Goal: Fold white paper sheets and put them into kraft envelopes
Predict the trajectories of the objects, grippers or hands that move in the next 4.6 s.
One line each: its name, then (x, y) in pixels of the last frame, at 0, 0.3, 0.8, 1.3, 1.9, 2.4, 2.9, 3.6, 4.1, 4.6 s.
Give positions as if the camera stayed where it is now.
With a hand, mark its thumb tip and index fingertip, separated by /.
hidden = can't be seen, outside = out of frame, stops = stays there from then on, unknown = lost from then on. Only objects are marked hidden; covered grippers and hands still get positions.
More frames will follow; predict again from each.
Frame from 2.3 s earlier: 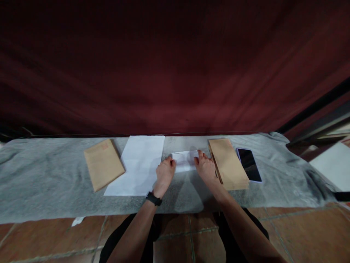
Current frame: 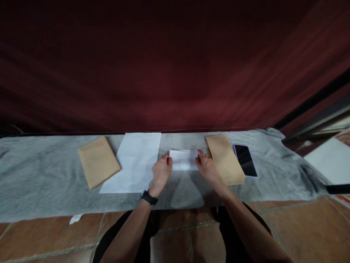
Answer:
left hand: (169, 159)/(168, 160) (170, 157)/(169, 159) (171, 157)/(169, 158) (171, 156)/(169, 158) (171, 157)/(169, 157) (188, 165)/(184, 155) (183, 167)/(179, 156) (178, 168)/(176, 156) (188, 172)/(189, 159) (182, 167)/(177, 156)
right hand: (198, 159)/(198, 151) (198, 159)/(198, 151) (190, 160)/(189, 153) (183, 167)/(182, 157) (183, 166)/(184, 156) (186, 168)/(184, 157) (191, 167)/(190, 155) (184, 179)/(185, 165) (192, 177)/(193, 164) (194, 172)/(195, 162)

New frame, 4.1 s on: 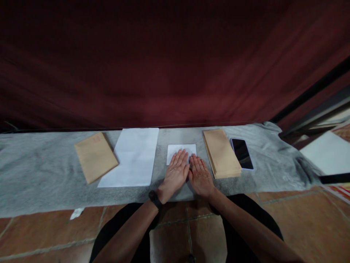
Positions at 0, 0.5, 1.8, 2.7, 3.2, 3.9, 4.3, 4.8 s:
left hand: (186, 165)/(186, 153) (180, 161)/(175, 151) (184, 155)/(179, 146) (181, 156)/(174, 145) (179, 154)/(172, 145) (195, 161)/(198, 153) (195, 155)/(196, 148) (189, 161)/(187, 151)
right hand: (190, 171)/(190, 158) (191, 166)/(192, 156) (188, 158)/(188, 148) (184, 165)/(184, 153) (189, 171)/(191, 157) (186, 179)/(187, 166) (186, 180)/(188, 167) (190, 176)/(188, 166)

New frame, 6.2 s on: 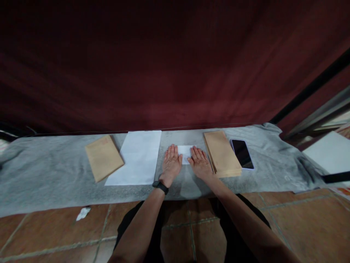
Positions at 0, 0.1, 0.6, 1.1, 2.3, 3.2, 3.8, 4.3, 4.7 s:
left hand: (180, 156)/(176, 147) (179, 156)/(174, 147) (193, 167)/(189, 153) (194, 166)/(190, 153) (175, 160)/(172, 154) (173, 161)/(171, 156) (185, 168)/(177, 155) (177, 165)/(172, 154) (188, 162)/(188, 151)
right hand: (190, 159)/(191, 149) (191, 158)/(194, 149) (196, 153)/(198, 146) (197, 149)/(196, 145) (199, 155)/(198, 147) (186, 173)/(187, 160) (189, 172)/(188, 160) (192, 170)/(194, 158) (188, 159)/(188, 151)

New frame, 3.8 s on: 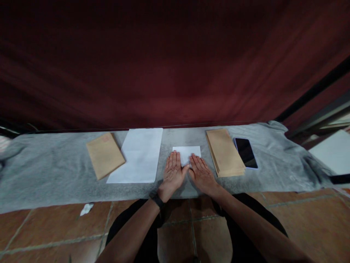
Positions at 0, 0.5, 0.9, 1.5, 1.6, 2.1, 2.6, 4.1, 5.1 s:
left hand: (187, 167)/(178, 154) (179, 163)/(173, 152) (190, 160)/(190, 149) (182, 157)/(177, 147) (180, 157)/(175, 147) unknown
right hand: (191, 171)/(190, 158) (194, 169)/(196, 157) (190, 158)/(190, 149) (191, 157)/(195, 147) (192, 157)/(196, 147) (187, 162)/(189, 150) (191, 162)/(195, 150) (175, 164)/(171, 158) (202, 146)/(197, 152)

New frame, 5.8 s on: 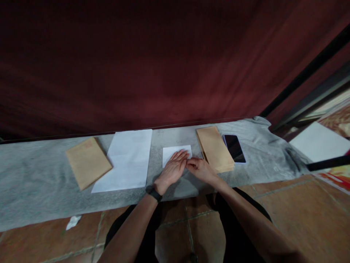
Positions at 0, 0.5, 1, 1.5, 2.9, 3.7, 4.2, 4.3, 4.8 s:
left hand: (185, 161)/(190, 155) (190, 159)/(193, 151) (191, 155)/(190, 146) (181, 148)/(177, 141) (192, 179)/(192, 168) (179, 172)/(176, 159) (176, 164)/(173, 152) (180, 164)/(178, 153) (178, 161)/(172, 150)
right hand: (188, 166)/(185, 170) (194, 164)/(189, 166) (196, 170)/(188, 164) (196, 171)/(189, 165) (185, 157)/(185, 148) (184, 163)/(183, 152) (186, 162)/(186, 150) stops

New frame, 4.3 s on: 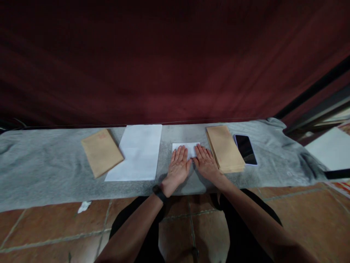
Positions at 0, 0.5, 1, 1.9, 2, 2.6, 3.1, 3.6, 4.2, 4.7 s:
right hand: (195, 159)/(195, 147) (196, 159)/(198, 147) (188, 175)/(192, 159) (190, 158)/(192, 148) (192, 157)/(194, 146) (195, 156)/(197, 144) (195, 156)/(198, 145) (189, 168)/(189, 154) (193, 167)/(198, 153) (190, 155)/(190, 146)

